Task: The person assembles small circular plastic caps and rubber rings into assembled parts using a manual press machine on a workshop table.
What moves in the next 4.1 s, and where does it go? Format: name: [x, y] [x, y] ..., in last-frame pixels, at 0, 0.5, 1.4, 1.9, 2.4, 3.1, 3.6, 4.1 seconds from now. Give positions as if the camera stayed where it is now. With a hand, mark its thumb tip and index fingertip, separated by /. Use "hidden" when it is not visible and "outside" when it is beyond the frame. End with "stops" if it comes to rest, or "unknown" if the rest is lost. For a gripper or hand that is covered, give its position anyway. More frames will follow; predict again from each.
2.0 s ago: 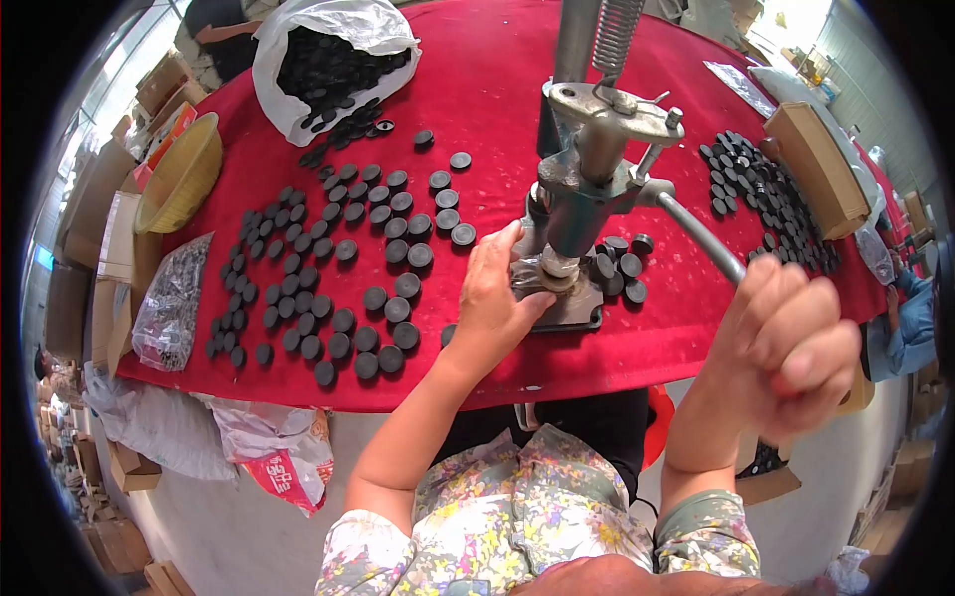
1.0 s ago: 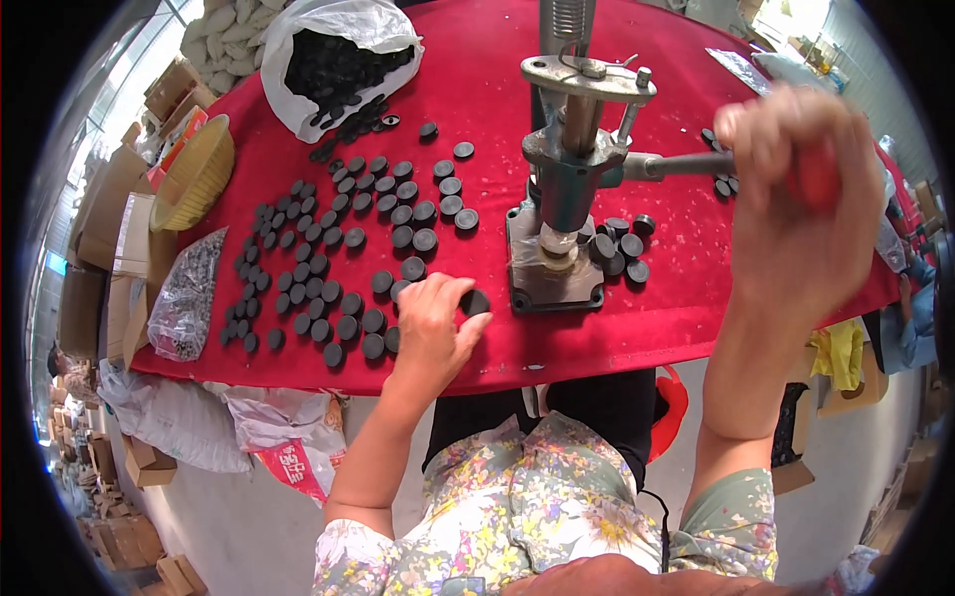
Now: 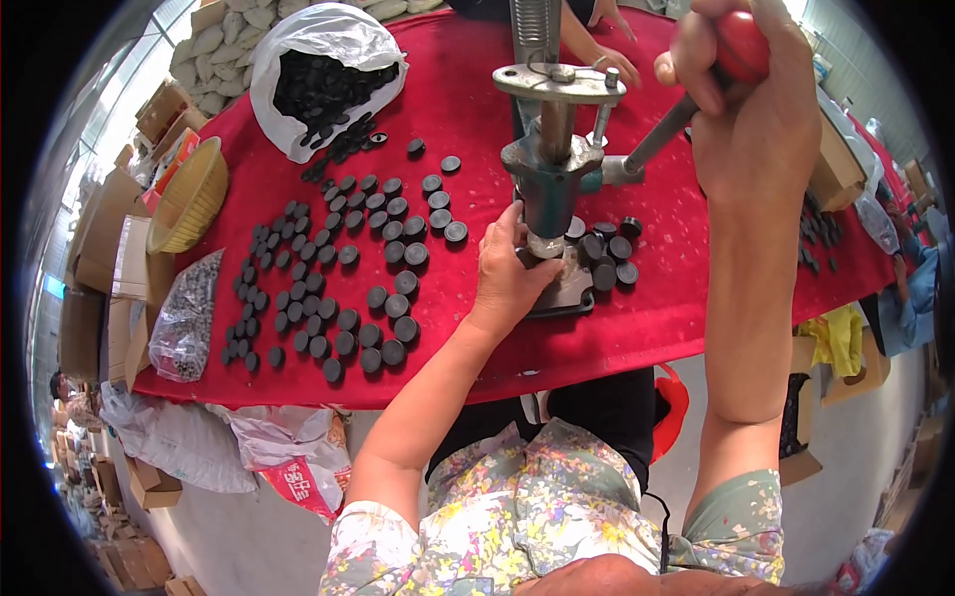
press lever with red knob: [671, 124] [678, 128] [677, 206] [676, 131] [676, 131] [680, 131] [676, 130] [663, 256]
black plastic cap: [455, 231] [455, 231] [459, 230] [451, 244] [479, 255] [525, 259] [532, 256] hidden
left hand: [558, 266]/[524, 203] [557, 267]/[520, 206] [466, 244]/[452, 220] [451, 267]/[460, 246] [478, 267]/[475, 241] [535, 262]/[520, 203] [550, 268]/[517, 198] [425, 295]/[409, 255]
right hand: [792, 5]/[738, 17] [821, 40]/[810, 63] [827, 299]/[750, 271] [794, 38]/[710, 21] [807, 33]/[809, 64] [831, 53]/[805, 61] [818, 49]/[727, 24] [700, 416]/[676, 394]

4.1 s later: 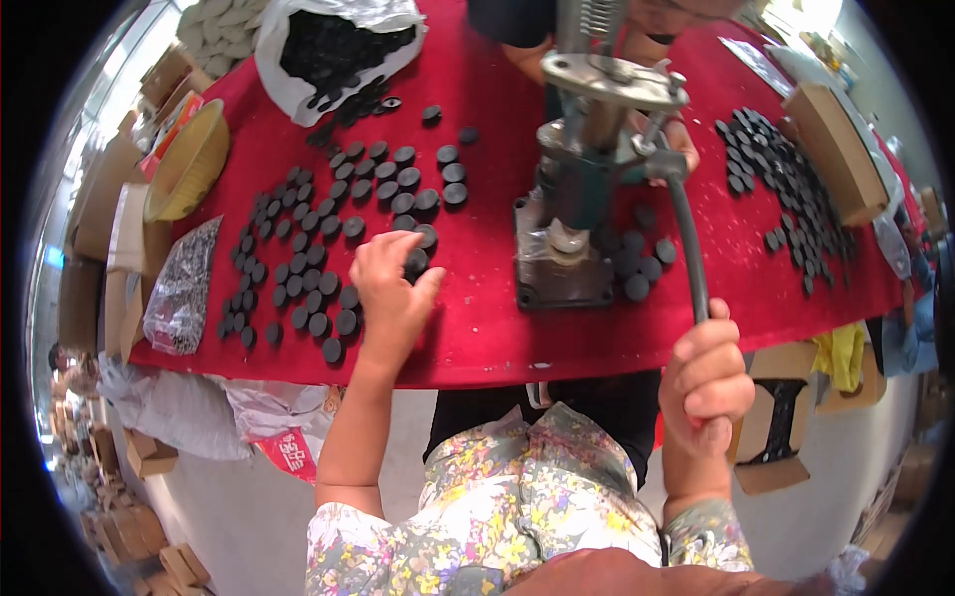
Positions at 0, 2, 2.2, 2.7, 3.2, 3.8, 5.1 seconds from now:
press lever with red knob: [694, 261] [701, 97] [700, 98] [716, 112] [709, 222] [723, 150] [727, 149]
black plastic cap: [425, 235] [545, 244] [546, 244] [545, 239] hidden hidden hidden
black plastic cap: [413, 311] [413, 311] [413, 311] [413, 311] [413, 311] [417, 312] [547, 241]
left hand: [432, 275]/[418, 232] [553, 259]/[549, 228] [557, 258]/[554, 229] [568, 257]/[561, 225] [497, 277]/[488, 225] [427, 333]/[417, 293] [562, 261]/[553, 217]

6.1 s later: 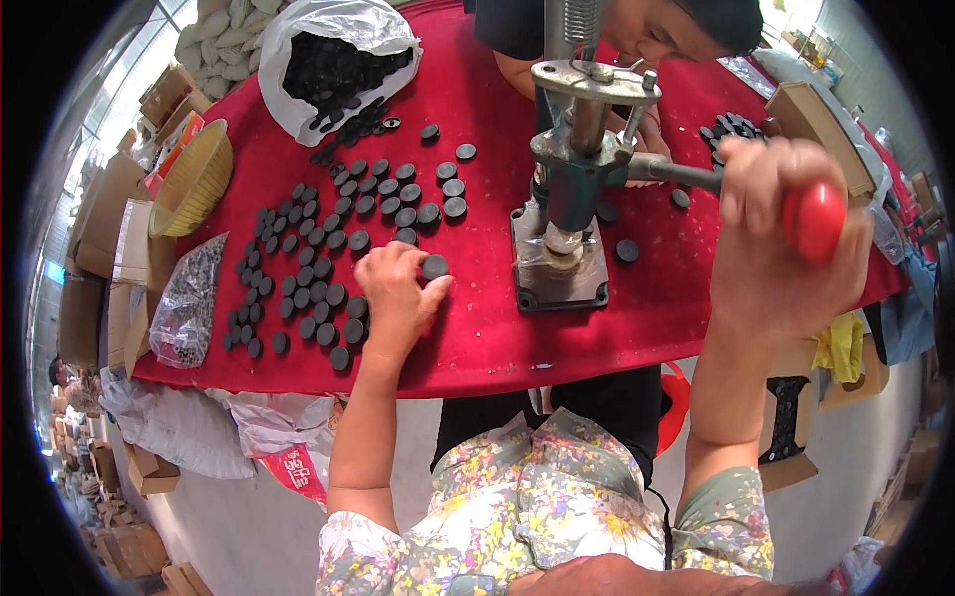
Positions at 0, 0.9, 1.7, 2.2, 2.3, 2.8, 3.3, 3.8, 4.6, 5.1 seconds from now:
press lever with red knob: [701, 179] [704, 145] [696, 191] [697, 164] [700, 167] [692, 177] [697, 176] [707, 177] [691, 210] [690, 229]
black plastic cap: [434, 268] [544, 249] hidden hidden hidden hidden hidden hidden hidden hidden
black cap with metal bearing: [403, 296] [403, 296] [399, 295] [397, 297] [396, 297] [399, 297] [397, 298] [479, 275] [492, 254] [497, 247]
left hand: [448, 282]/[426, 260] [565, 265]/[550, 228] [415, 348]/[398, 307] [458, 315]/[447, 295] [487, 306]/[479, 281] [408, 324]/[388, 302] [406, 310]/[392, 284] [486, 288]/[476, 260] [503, 269]/[484, 235] [508, 261]/[488, 229]
right hand: [872, 220]/[785, 164] [860, 112]/[754, 57] [859, 332]/[802, 249] [886, 212]/[801, 136] [883, 212]/[797, 137] [903, 223]/[789, 154] [883, 234]/[795, 148] [886, 235]/[801, 153] [796, 402]/[756, 335] [744, 428]/[723, 383]

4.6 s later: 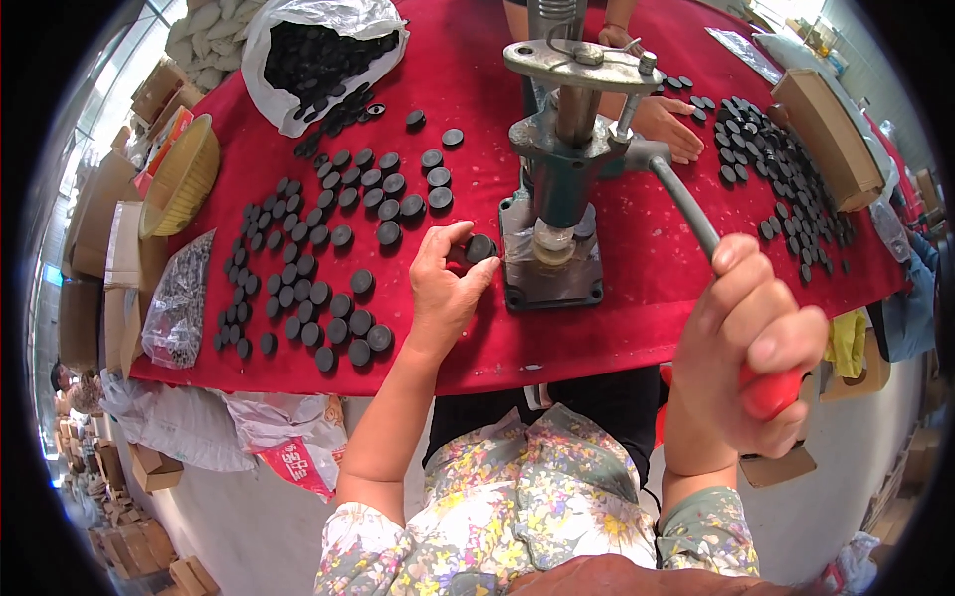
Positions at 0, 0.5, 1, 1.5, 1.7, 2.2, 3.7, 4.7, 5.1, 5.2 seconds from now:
press lever with red knob: [697, 221] [690, 248] [717, 157] [716, 146] [716, 145] [712, 157] [673, 72] stops
black cap with metal bearing: [479, 249] [485, 242] [518, 251] [528, 244] [528, 245] [531, 244] hidden [568, 348] [562, 375] [563, 383]
black plastic cap: [379, 338] [379, 338] [379, 338] [379, 338] [379, 338] [379, 338] [450, 275] stops
left hand: [493, 263]/[472, 228] [498, 255]/[476, 222] [522, 265]/[507, 212] [547, 255]/[531, 199] [553, 258]/[535, 198] [556, 259]/[535, 194] [461, 294]/[442, 244] [568, 375]/[557, 345] [566, 389]/[558, 357] [566, 402]/[560, 368]
right hand: [799, 446]/[762, 365] [740, 459]/[722, 408] [890, 140]/[788, 79] [895, 121]/[780, 39] unknown

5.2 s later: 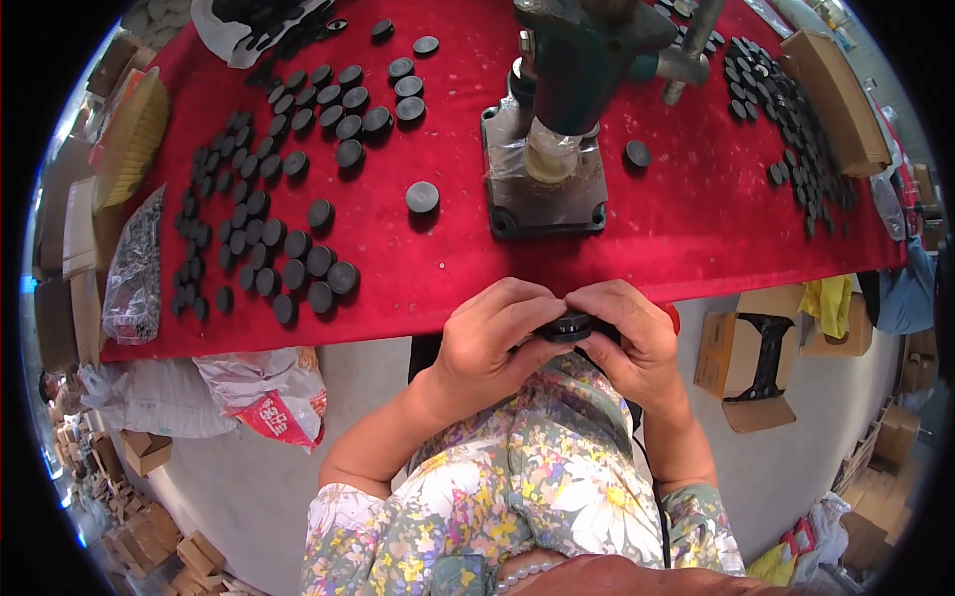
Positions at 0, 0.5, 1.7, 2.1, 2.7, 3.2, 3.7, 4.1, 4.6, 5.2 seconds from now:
black cap with metal bearing: [567, 326] [561, 356] [551, 327] [527, 319] [503, 297] [417, 250] [449, 260] [454, 271] [469, 291] [482, 291]
black plastic cover disc: hidden hidden hidden [550, 319] [555, 293] [399, 208] [377, 27] [392, 2] hidden hidden
left hand: [564, 345]/[560, 306] [560, 375]/[553, 334] [548, 324]/[547, 303] [517, 298]/[529, 296] [477, 273]/[510, 279] [402, 239]/[414, 222] [439, 255]/[447, 238] [450, 271]/[455, 251] [469, 297]/[471, 274] [476, 297]/[482, 289]
right hand: [578, 336]/[575, 295] [562, 370]/[567, 328] [543, 355]/[551, 298] [540, 345]/[543, 289] [573, 299]/[541, 261] [401, 230]/[385, 186] [364, 42]/[376, 22] [384, 13]/outside [318, 7]/outside [285, 22]/[287, 21]

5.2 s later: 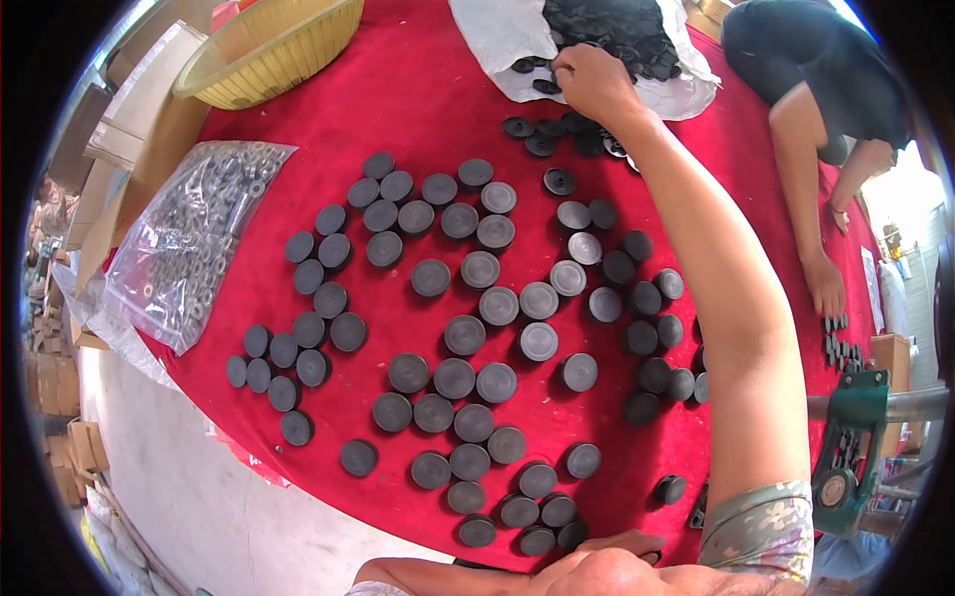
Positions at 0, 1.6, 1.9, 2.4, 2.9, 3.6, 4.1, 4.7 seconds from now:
black cap with metal bearing: [652, 556] hidden hidden [649, 546] [650, 539] [651, 534] [686, 558] [690, 555]
black plastic cover disc: hidden hidden [589, 81] [590, 85] [627, 60] [697, 594] [712, 570] [702, 564]
left hand: [647, 560]/[650, 552] [648, 563]/[651, 549] [652, 561]/[654, 547] [644, 550]/[652, 530] [646, 542]/[656, 522] [658, 524]/[664, 514] [700, 549]/[697, 533] [695, 554]/[699, 534]
right hand: [567, 73]/[560, 69] [577, 72]/[572, 61] [577, 75]/[574, 64] [593, 72]/[585, 77] [621, 53]/[617, 50] [683, 595]/[715, 589] [692, 577]/[725, 568] [688, 571]/[717, 560]

